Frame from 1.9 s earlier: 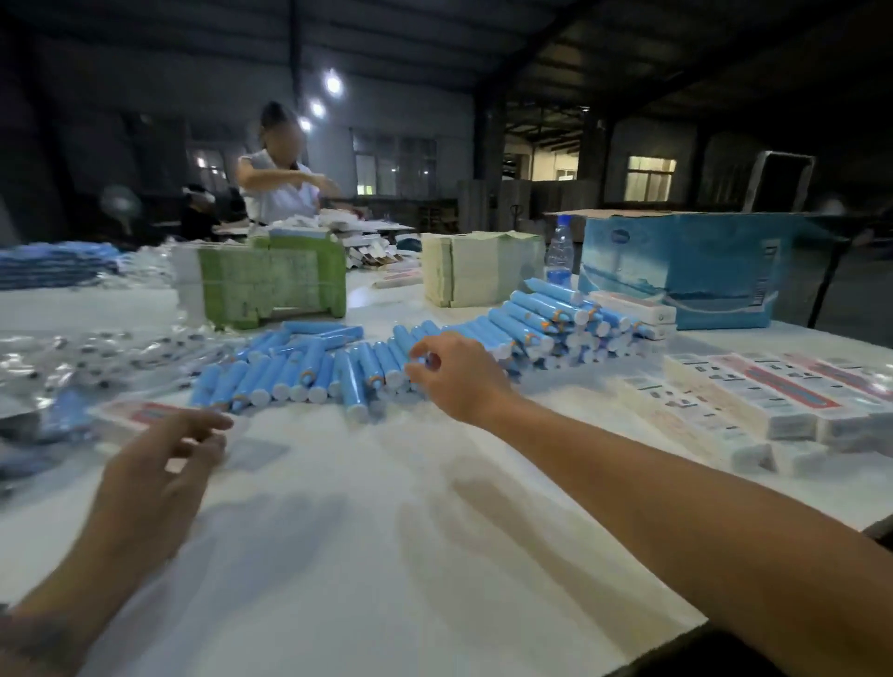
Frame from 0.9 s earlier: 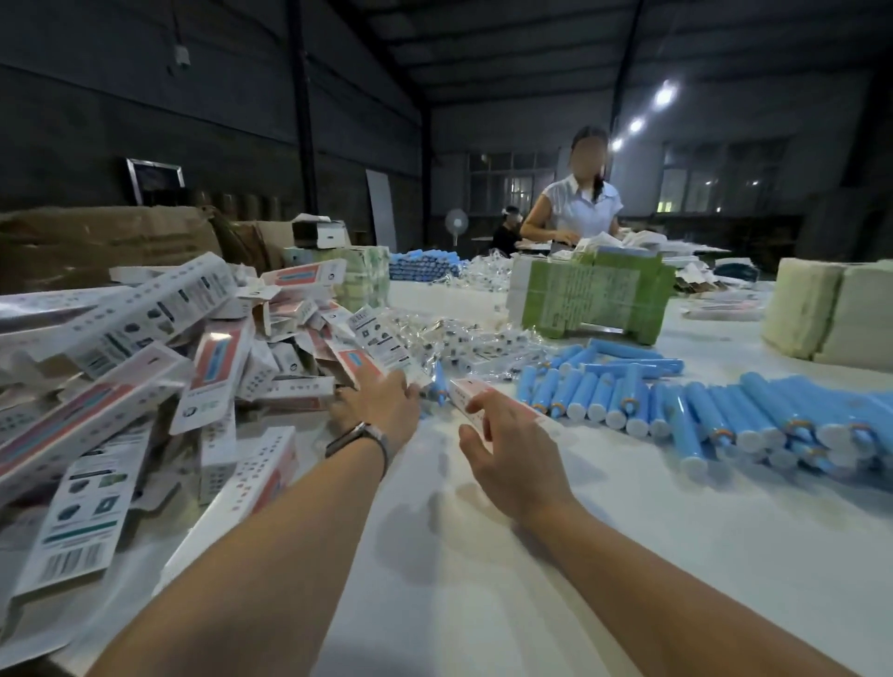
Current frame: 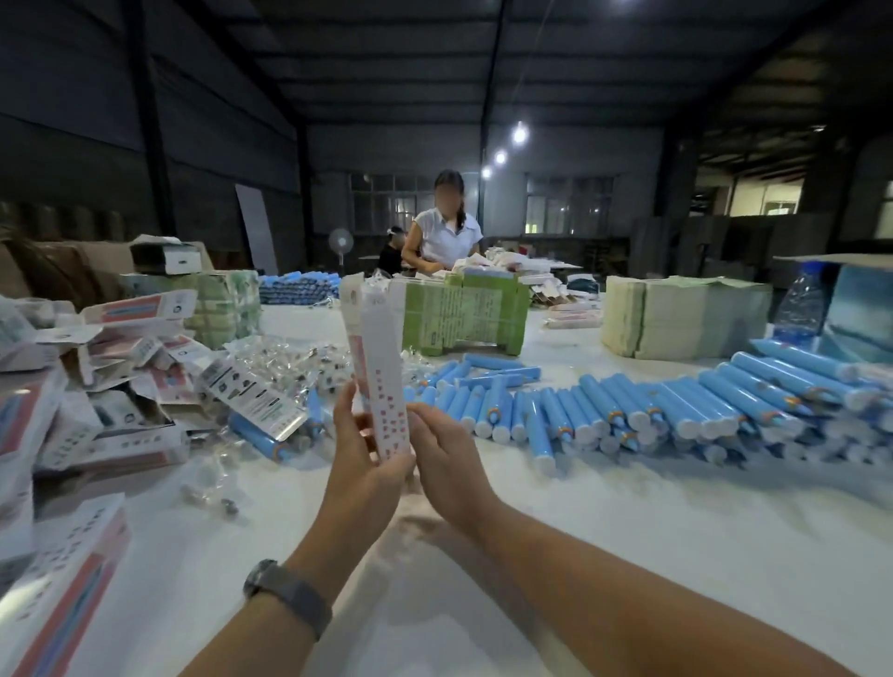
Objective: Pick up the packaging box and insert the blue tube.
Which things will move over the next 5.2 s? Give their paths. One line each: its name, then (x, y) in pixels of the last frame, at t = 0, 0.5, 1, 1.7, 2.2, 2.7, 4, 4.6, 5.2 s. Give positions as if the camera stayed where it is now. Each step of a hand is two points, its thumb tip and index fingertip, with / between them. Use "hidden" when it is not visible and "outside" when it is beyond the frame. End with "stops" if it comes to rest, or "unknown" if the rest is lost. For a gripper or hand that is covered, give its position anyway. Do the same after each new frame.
white and pink packaging box: (380, 370) (408, 413) (395, 407) (400, 400) (383, 397) (311, 392) (378, 393) (408, 420) (448, 464)
blue tube: (539, 433) (528, 422) (433, 356) (466, 307) (411, 338) hidden hidden hidden hidden
small clear plastic packet: hidden hidden hidden hidden hidden hidden (410, 290) (417, 357) hidden
left hand: (411, 454)/(378, 381) (392, 490)/(434, 429) (380, 474)/(409, 431) (373, 468)/(385, 439) (367, 469)/(381, 436) (326, 455)/(321, 419) (397, 432)/(383, 418) (437, 452)/(432, 411) (431, 422)/(428, 366)
right hand: (404, 416)/(381, 410) (557, 453)/(559, 430) (481, 371)/(473, 374) (412, 333)/(414, 344) (393, 351)/(394, 340) (390, 344)/(381, 343) (399, 305)/(420, 261) (419, 363)/(431, 353) (463, 399)/(478, 368)

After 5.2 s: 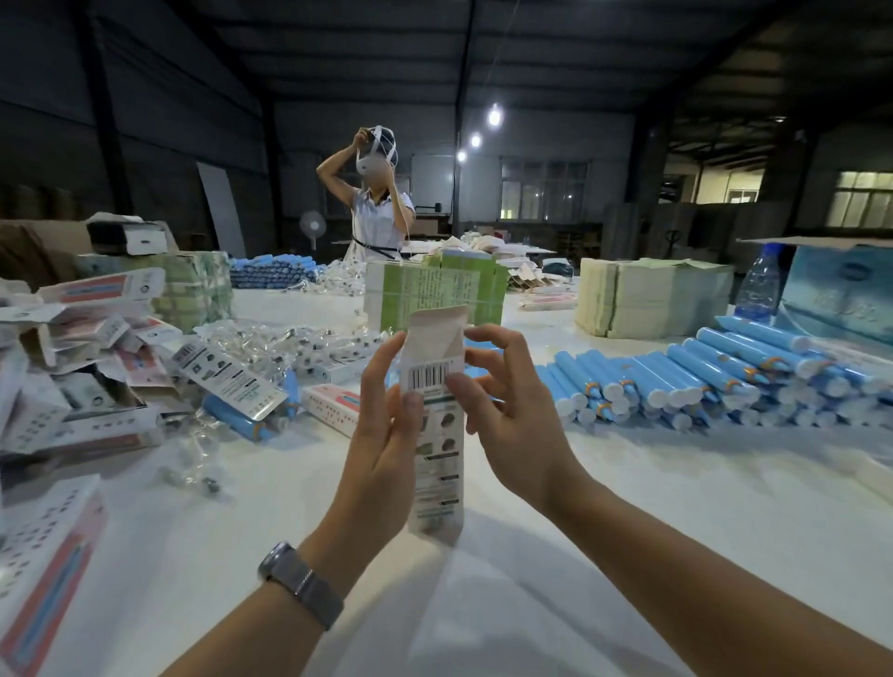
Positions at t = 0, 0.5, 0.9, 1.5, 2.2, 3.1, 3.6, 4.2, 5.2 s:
white and pink packaging box: (437, 426) (442, 440) (452, 450) (457, 461) (451, 463) (455, 458) (453, 462) (453, 463) (493, 426)
left hand: (417, 390)/(414, 334) (427, 389)/(435, 356) (438, 393)/(444, 363) (448, 397)/(443, 357) (437, 383)/(434, 366) (445, 385)/(438, 338) (438, 385)/(440, 372) (442, 390)/(437, 348) (433, 402)/(446, 344)
right hand: (448, 368)/(462, 337) (454, 371)/(450, 340) (461, 375)/(460, 361) (462, 368)/(456, 355) (451, 364)/(450, 365) (448, 349)/(440, 353) (445, 357)/(438, 355) (439, 371)/(459, 376) (461, 399)/(492, 314)

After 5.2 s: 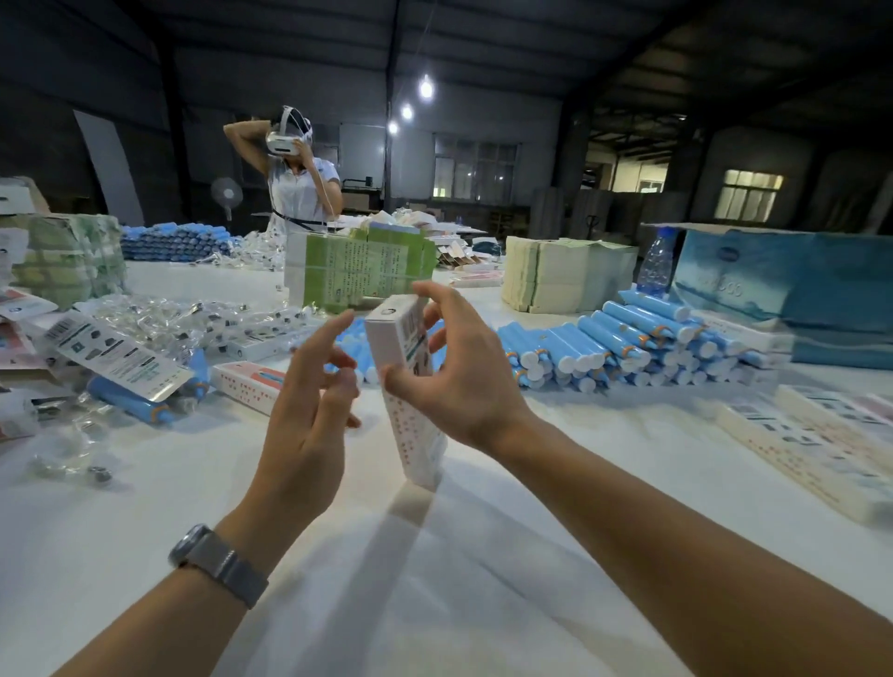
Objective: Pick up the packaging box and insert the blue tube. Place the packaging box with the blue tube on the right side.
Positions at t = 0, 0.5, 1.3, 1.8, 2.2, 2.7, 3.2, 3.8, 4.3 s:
white and pink packaging box: (409, 391) (817, 449) hidden hidden hidden hidden hidden hidden hidden
white and pink packaging box: (114, 357) (114, 357) (114, 357) (114, 357) (107, 342) (303, 347) (273, 338) (215, 374) (228, 373)
right hand: (376, 366)/(408, 281) (777, 420)/(787, 410) (345, 417)/(344, 391) (308, 431)/(305, 408) (306, 432)/(300, 408) (292, 431)/(339, 338) (298, 436)/(323, 401) (443, 388)/(441, 367) (427, 368)/(421, 350)

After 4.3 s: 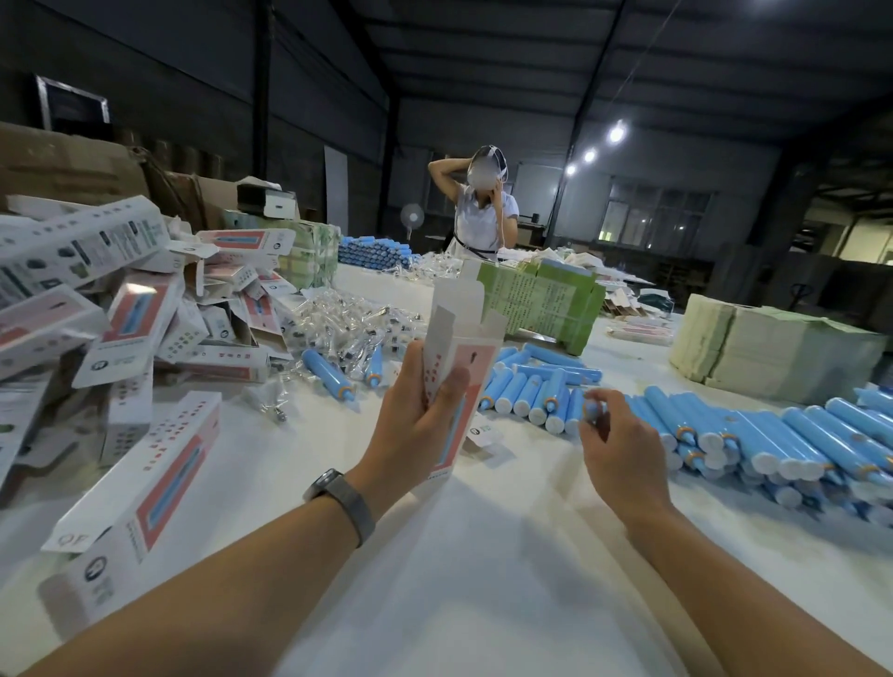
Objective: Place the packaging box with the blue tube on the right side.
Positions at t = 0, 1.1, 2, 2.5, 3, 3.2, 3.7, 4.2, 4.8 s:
white and pink packaging box: (458, 384) (456, 387) hidden hidden (424, 376) (445, 365) (477, 376) (456, 381) (458, 375)
blue tube: (593, 410) (552, 248) hidden hidden hidden hidden hidden hidden hidden
small clear plastic packet: (268, 402) (268, 402) (268, 402) (309, 349) (375, 267) (513, 279) (512, 331) (489, 317) hidden
right hand: (590, 420)/(587, 400) (581, 199)/(641, 172) (355, 322)/(360, 297) (265, 426)/(270, 416) (382, 240)/(359, 222) (554, 257)/(561, 256) (517, 297)/(527, 292) (498, 298)/(506, 288) (465, 327)/(466, 349)

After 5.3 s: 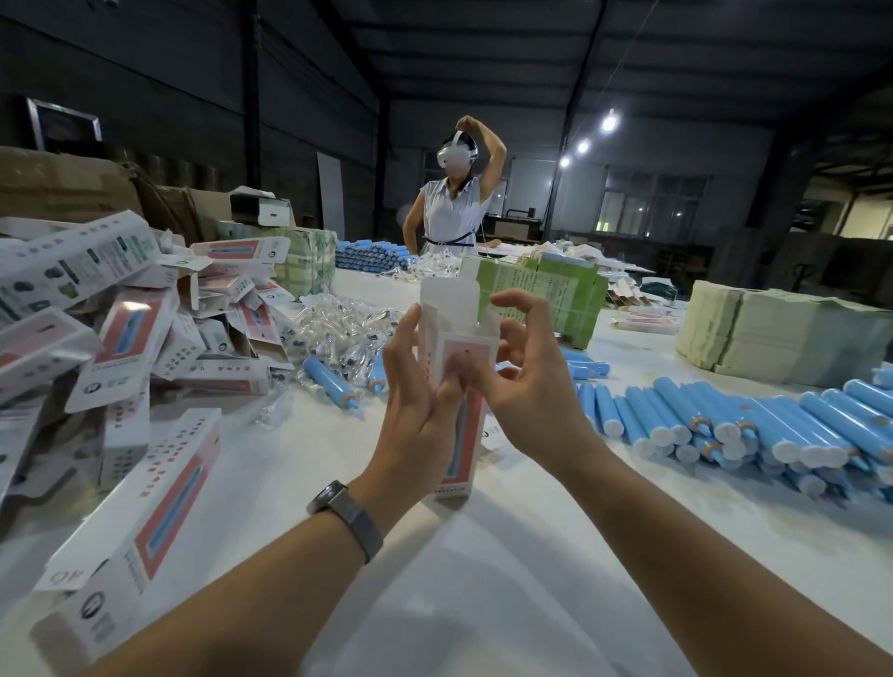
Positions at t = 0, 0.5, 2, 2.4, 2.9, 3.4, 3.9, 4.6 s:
white and pink packaging box: (459, 402) (458, 410) (462, 424) stops
left hand: (457, 362)/(433, 303) (451, 364)/(455, 332) (447, 343)/(464, 332) (453, 346)/(469, 323) (452, 348)/(463, 314) (456, 347)/(474, 314) (446, 345)/(463, 329) (452, 341)/(454, 335)
right hand: (454, 350)/(486, 305) (475, 341)/(464, 328) (464, 336)/(459, 336) (467, 334)/(462, 335) (466, 324)/(457, 323) (479, 329)/(466, 330) (461, 334)/(464, 323) (468, 333)/(485, 334)

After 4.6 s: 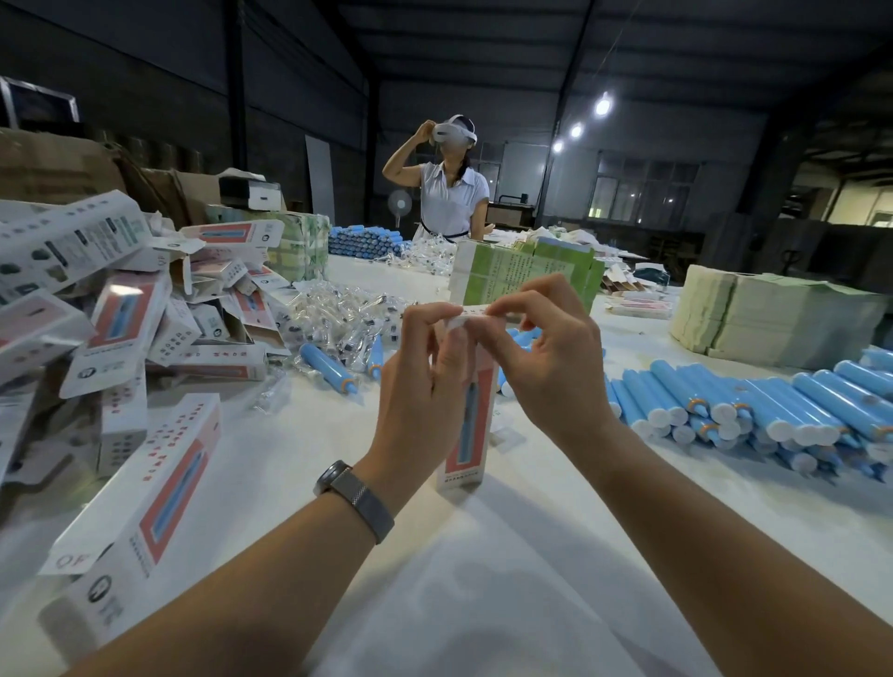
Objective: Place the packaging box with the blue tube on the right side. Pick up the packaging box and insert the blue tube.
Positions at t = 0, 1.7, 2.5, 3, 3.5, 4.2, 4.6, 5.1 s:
white and pink packaging box: (147, 496) (147, 496) (147, 496) (342, 448) (436, 370) (436, 339) (437, 333) (427, 336)
blue tube: hidden hidden hidden hidden hidden (562, 371) (552, 363) (526, 280)

